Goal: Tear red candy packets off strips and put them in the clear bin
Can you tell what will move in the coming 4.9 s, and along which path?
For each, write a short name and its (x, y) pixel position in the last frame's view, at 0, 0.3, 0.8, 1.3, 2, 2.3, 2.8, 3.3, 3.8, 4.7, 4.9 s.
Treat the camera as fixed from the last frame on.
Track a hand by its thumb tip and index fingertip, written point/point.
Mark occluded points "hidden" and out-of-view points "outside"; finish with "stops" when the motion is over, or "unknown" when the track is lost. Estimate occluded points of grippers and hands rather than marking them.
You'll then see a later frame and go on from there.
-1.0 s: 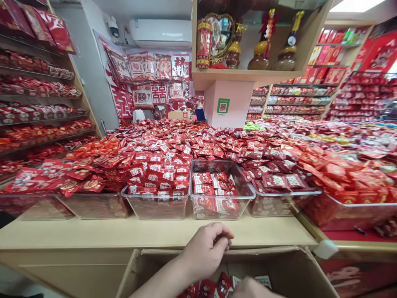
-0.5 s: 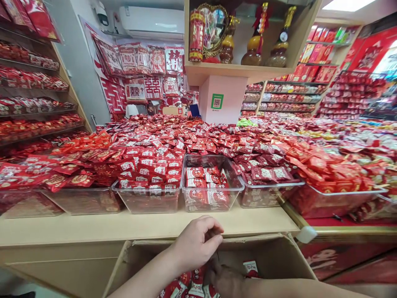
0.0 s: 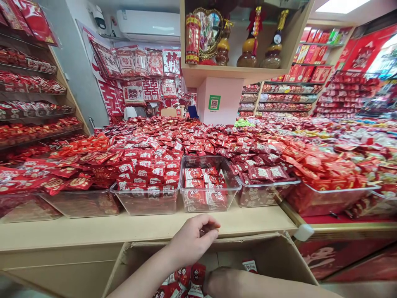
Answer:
red and white candy packet: hidden (210, 226) (211, 223) (210, 217) (216, 218) (216, 220) (216, 221) (211, 220) (214, 225) (218, 222) (221, 220)
left hand: (218, 232)/(221, 230) (198, 200)/(210, 208) (215, 219)/(209, 205) (218, 220)/(211, 207) (217, 224)/(214, 213) (216, 227)/(215, 215) (216, 227)/(216, 216) (216, 224)/(211, 209) (217, 221)/(214, 218) (219, 227)/(214, 217) (218, 219)/(212, 207)

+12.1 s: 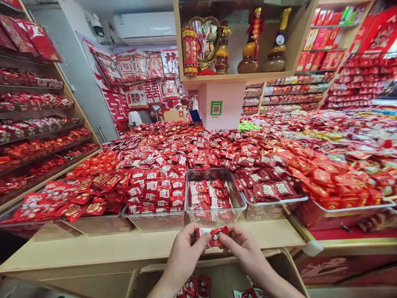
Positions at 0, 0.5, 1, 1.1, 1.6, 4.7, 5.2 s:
red and white candy packet: (213, 237) (198, 182) (196, 184) (195, 185) (197, 182) stops
left hand: (207, 232)/(208, 233) (190, 245)/(195, 247) (189, 245)/(194, 247) (188, 244)/(194, 246) (190, 236)/(192, 231) (202, 242)/(202, 247) (203, 242)/(202, 247)
right hand: (224, 231)/(221, 232) (200, 179)/(203, 178) (198, 182)/(201, 183) (196, 185)/(200, 183) (204, 176)/(206, 180) unknown

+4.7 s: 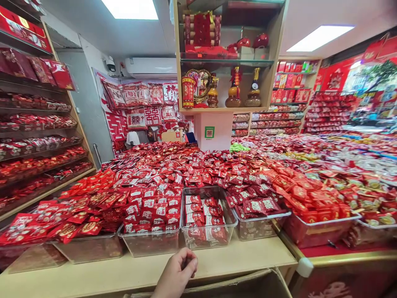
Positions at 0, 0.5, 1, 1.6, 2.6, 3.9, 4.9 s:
red and white candy packet: hidden hidden hidden (204, 243) (206, 242) (210, 199) (211, 197)
left hand: (198, 257)/(197, 263) (198, 257)/(197, 264) (183, 237)/(196, 247) (201, 233)/(203, 231) (207, 245)/(203, 235) (211, 254)/(211, 252) (214, 256)/(214, 254)

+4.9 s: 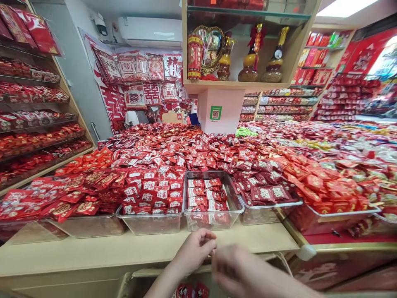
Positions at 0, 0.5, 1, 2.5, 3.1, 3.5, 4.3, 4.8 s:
red candy packet strip: hidden hidden hidden (220, 242) (220, 248) (220, 247) (217, 249) (196, 255)
left hand: (217, 242)/(217, 240) (217, 246)/(217, 242) (214, 238)/(214, 241) (221, 247)/(216, 239) (220, 249)/(217, 240) (220, 250)/(217, 240) (218, 248)/(215, 242) (206, 232)/(209, 239)

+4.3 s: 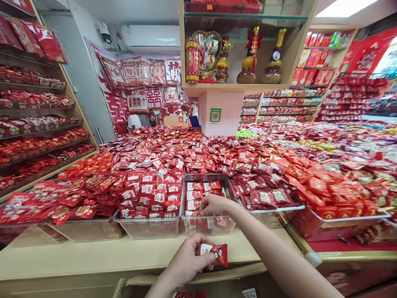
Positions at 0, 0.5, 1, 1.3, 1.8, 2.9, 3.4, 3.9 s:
red candy packet strip: (215, 254) (192, 259) (201, 270) (199, 272) (203, 274) (203, 278) (198, 274) (200, 275)
red and white candy packet: hidden (217, 231) (215, 240) (217, 241) (197, 206) (197, 207) (214, 229) (215, 238)
left hand: (215, 253)/(212, 247) (202, 235)/(206, 244) (208, 235)/(208, 243) (204, 232)/(205, 246) (205, 234)/(206, 252) (211, 241)/(209, 250) (200, 232)/(204, 235) (207, 238)/(205, 246)
right hand: (204, 213)/(202, 213) (222, 224)/(227, 227) (220, 233)/(225, 238) (222, 235)/(227, 241) (204, 213)/(201, 206) (203, 210)/(203, 210) (224, 226)/(228, 228) (222, 233)/(228, 238)

